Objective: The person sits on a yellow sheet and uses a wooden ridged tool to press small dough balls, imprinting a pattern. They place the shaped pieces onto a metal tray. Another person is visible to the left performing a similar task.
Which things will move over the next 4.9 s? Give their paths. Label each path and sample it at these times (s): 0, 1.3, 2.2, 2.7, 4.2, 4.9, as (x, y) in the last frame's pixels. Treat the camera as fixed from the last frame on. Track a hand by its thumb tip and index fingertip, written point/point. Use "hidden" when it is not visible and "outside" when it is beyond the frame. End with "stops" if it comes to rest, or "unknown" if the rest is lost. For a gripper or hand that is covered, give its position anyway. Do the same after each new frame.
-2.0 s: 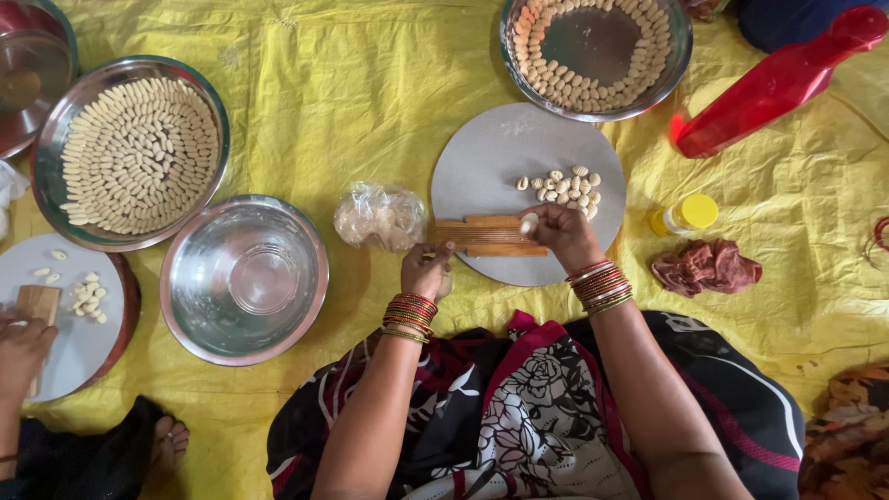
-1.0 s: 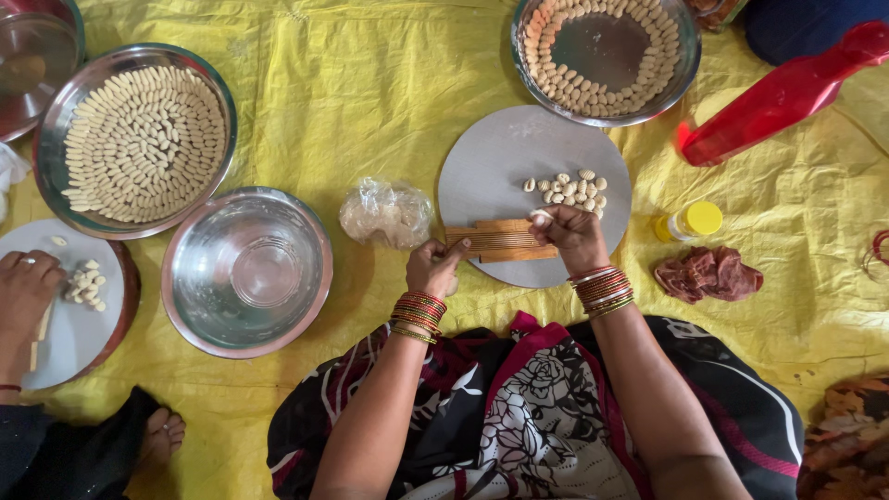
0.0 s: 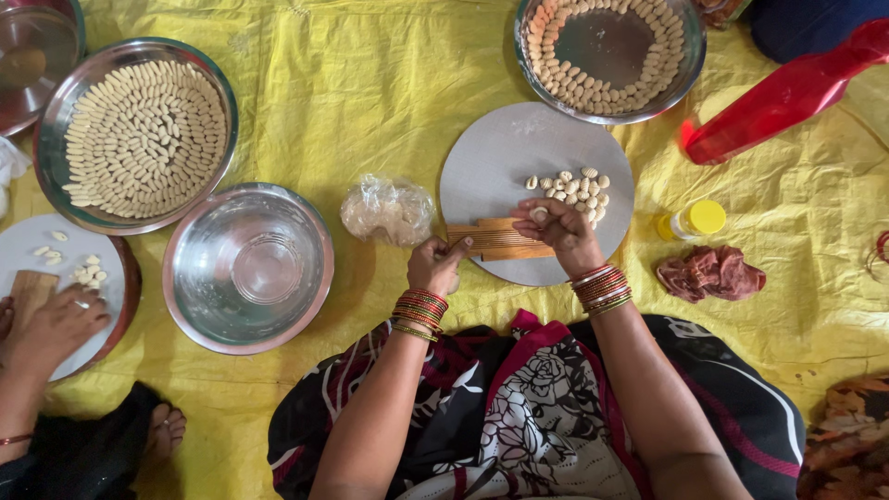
small dough ball: (539, 214) (536, 221) (508, 241) (510, 241) (540, 239) (558, 236)
left hand: (471, 240)/(452, 262) (472, 242)/(453, 263) (484, 240)/(469, 256) (481, 240)/(470, 253) (479, 244)/(469, 259) (476, 242)/(460, 262)
right hand: (555, 217)/(524, 205) (545, 209)/(535, 221) (509, 243)/(507, 232) (511, 243)/(515, 235) (555, 240)/(551, 235) (568, 229)/(561, 225)

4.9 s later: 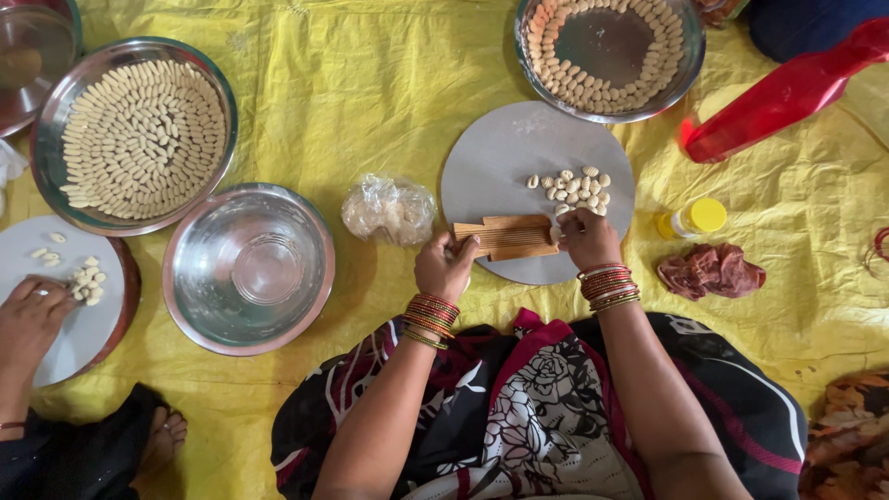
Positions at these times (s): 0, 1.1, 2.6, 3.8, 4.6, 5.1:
large dough lump: (464, 282) (473, 277) (483, 277) hidden (460, 282) (461, 282)
left hand: (476, 238)/(460, 259) (471, 230)/(473, 231) (490, 238)/(480, 211) (466, 241)/(453, 244) (473, 239)/(456, 255) (473, 239)/(456, 257)
right hand: (567, 225)/(560, 221) (547, 226)/(540, 212) (535, 223)/(531, 215) (547, 208)/(540, 216) (543, 223)/(531, 217) (544, 223)/(540, 218)

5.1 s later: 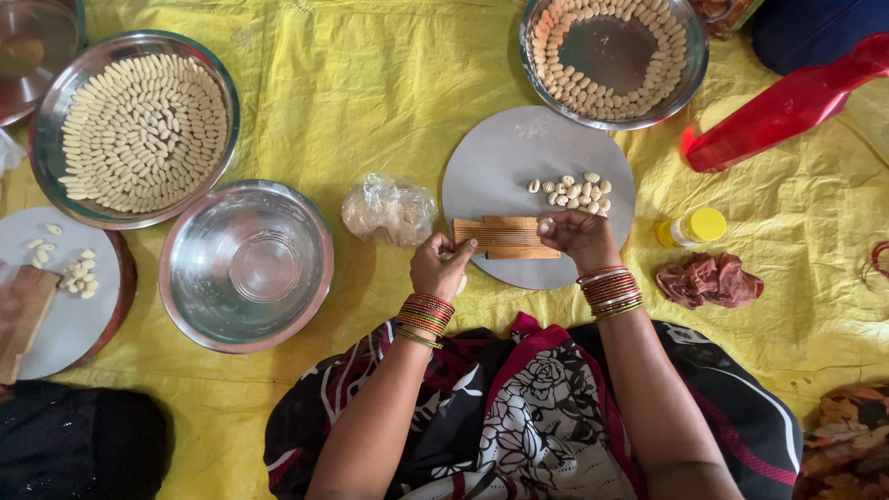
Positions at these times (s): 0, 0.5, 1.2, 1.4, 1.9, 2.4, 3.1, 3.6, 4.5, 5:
small dough ball: (546, 226) (546, 225) (531, 232) (526, 234) (516, 240) (524, 240) (535, 240) (545, 238) (548, 236) hidden
left hand: (475, 241)/(457, 258) (473, 242)/(455, 258) (492, 247)/(473, 264) (489, 246)/(472, 262) (486, 244)/(470, 264) (482, 245)/(467, 264) (482, 245)/(467, 263) (481, 247)/(465, 263) (465, 241)/(449, 260) (460, 227)/(443, 228)
right hand: (547, 226)/(543, 221) (548, 220)/(541, 216) (531, 233)/(525, 227) (525, 236)/(521, 229) (521, 240)/(517, 231) (532, 244)/(527, 232) (546, 241)/(543, 234) (558, 242)/(554, 237) (544, 238)/(554, 232) (549, 227)/(541, 204)

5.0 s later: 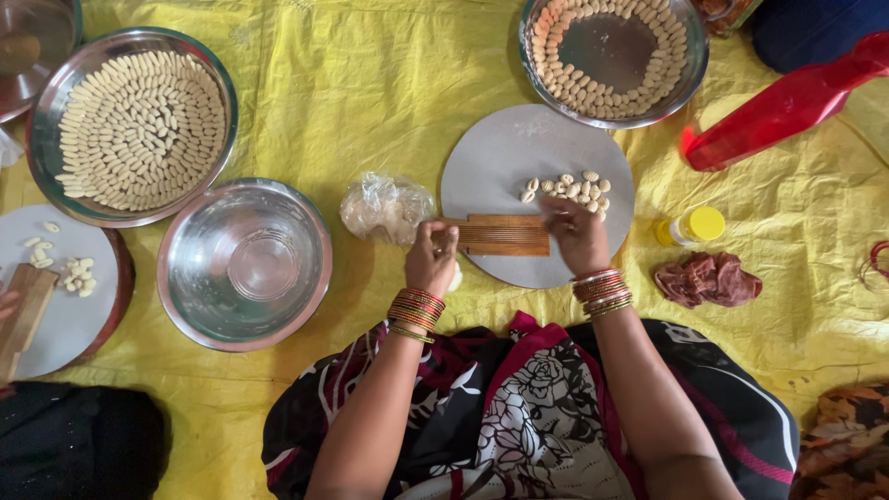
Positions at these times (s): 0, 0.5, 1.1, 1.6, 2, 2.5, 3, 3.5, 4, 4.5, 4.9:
ridged wooden comb tool: (492, 235) (494, 227) (494, 227) (494, 227) (497, 228) (490, 230) (488, 234) (490, 235) (506, 239) stops
large dough lump: (454, 278) (474, 285) (479, 287) (483, 282) (479, 277) (452, 269) (449, 275) (445, 276) (458, 279) stops
small dough ball: hidden hidden hidden hidden hidden (538, 222) (536, 226) (543, 225) (528, 233) (514, 239) (515, 238)
left hand: (458, 223)/(442, 225) (471, 226)/(466, 213) (488, 238)/(500, 220) (493, 243)/(484, 220) (486, 234)/(475, 208) (444, 226)/(437, 219) (442, 231)/(428, 237) (446, 240)/(428, 237) (471, 238)/(462, 254) (482, 237)/(465, 256) (479, 238)/(463, 255)
right hand: (547, 224)/(540, 201) (489, 275)/(481, 261) (491, 268)/(485, 264) (500, 257)/(493, 243) (521, 232)/(521, 219) (537, 224)/(531, 218) (534, 224)/(534, 228) (556, 203)/(535, 234) (550, 222)/(546, 218) (523, 239)/(517, 230) (522, 237)/(521, 232)

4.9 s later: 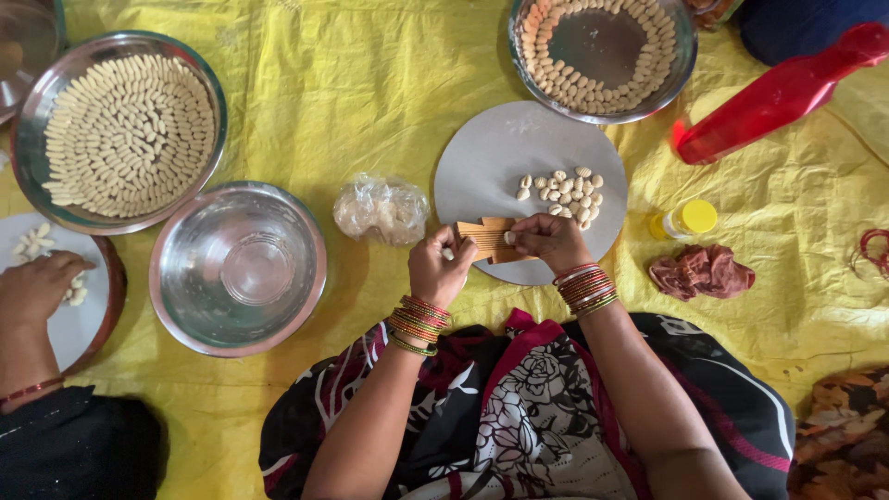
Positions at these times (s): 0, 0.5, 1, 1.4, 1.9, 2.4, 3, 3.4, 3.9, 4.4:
large dough lump: (457, 281) (460, 281) (457, 281) (452, 281) (443, 277) (440, 276) (473, 290) (480, 278) (484, 272) (457, 271)
small dough ball: (508, 237) (518, 237) (526, 239) (528, 238) (535, 241) hidden hidden hidden hidden hidden
left hand: (472, 239)/(456, 257) (469, 241)/(456, 259) (466, 242)/(453, 258) (460, 241)/(448, 256) (449, 236)/(440, 255) (444, 226)/(437, 247) (479, 235)/(474, 210) (488, 239)/(484, 218) (484, 245)/(489, 226) (450, 225)/(455, 219)
right hand: (516, 237)/(514, 232) (529, 235)/(526, 231) (536, 240)/(536, 238) (540, 243)/(537, 238) (533, 240)/(539, 235) (541, 226)/(532, 204) (482, 274)/(480, 266) (494, 255)/(485, 244) (501, 240)/(499, 230) (550, 212)/(541, 206)

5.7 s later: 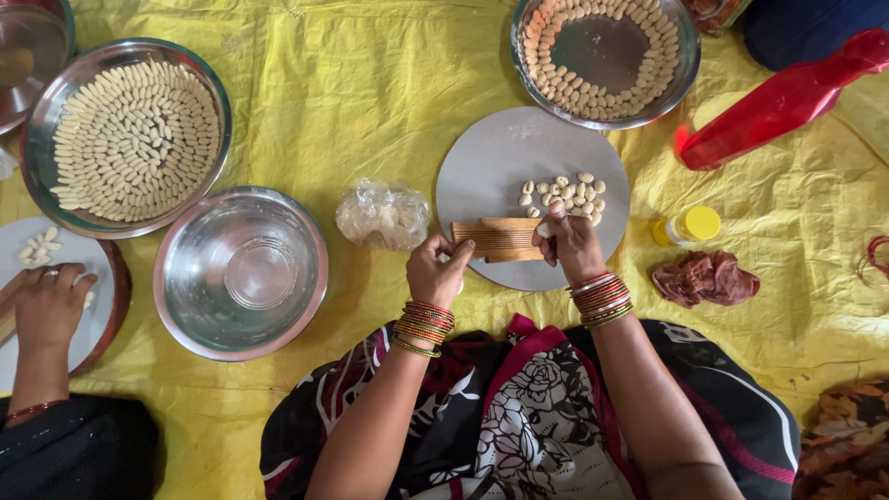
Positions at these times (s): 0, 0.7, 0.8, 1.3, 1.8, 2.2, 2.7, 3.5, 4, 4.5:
small dough ball: (545, 229) (538, 228) (541, 222) (524, 231) (507, 240) (514, 239) (521, 237) (533, 236) (541, 237) hidden
left hand: (471, 240)/(457, 259) (470, 239)/(456, 258) (470, 239)/(456, 258) (481, 245)/(461, 265) (474, 243)/(456, 262) (473, 243)/(456, 260) (473, 243)/(457, 259) (474, 242)/(456, 259) (468, 240)/(451, 257) (465, 229)/(458, 229)
right hand: (551, 205)/(539, 241) (542, 224)/(542, 215) (544, 225)/(542, 217) (516, 237)/(511, 229) (512, 240)/(511, 233) (520, 239)/(519, 231) (530, 238)/(528, 229) (552, 237)/(543, 230) (542, 236)/(546, 232) (532, 235)/(524, 213)

